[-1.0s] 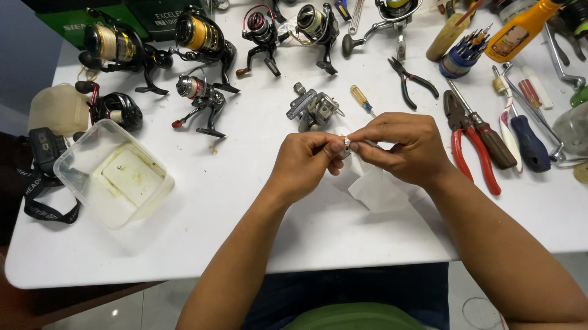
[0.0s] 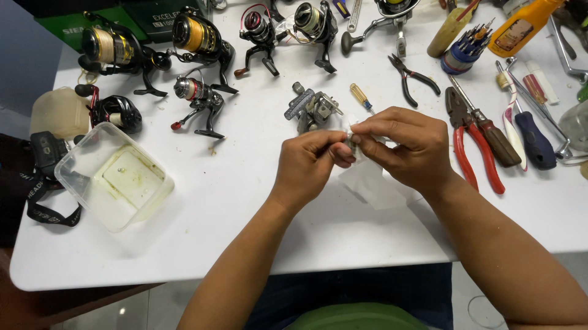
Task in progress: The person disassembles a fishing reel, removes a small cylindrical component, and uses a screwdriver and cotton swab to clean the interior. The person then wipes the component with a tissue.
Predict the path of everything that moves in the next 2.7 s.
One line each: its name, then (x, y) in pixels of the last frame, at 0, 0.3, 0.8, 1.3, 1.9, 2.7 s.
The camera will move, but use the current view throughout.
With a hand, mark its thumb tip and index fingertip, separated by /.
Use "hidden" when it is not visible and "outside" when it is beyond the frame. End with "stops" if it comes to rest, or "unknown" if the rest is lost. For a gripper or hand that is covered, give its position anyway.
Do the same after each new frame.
small round silver reel component: (350, 143) (352, 137) (345, 132) (347, 132) (349, 138) (338, 128)
white tissue: (375, 182) (381, 161) (362, 178) (364, 173) (365, 180) (371, 166)
left hand: (346, 140)/(349, 134) (353, 138)/(355, 131) (351, 141)/(340, 130) (347, 136)/(342, 117) (349, 140)/(346, 127) (329, 125)/(340, 116)
right hand: (355, 128)/(354, 125) (378, 111)/(378, 103) (358, 133)/(361, 121) (355, 137)/(362, 117) (351, 142)/(355, 137) (373, 128)/(379, 113)

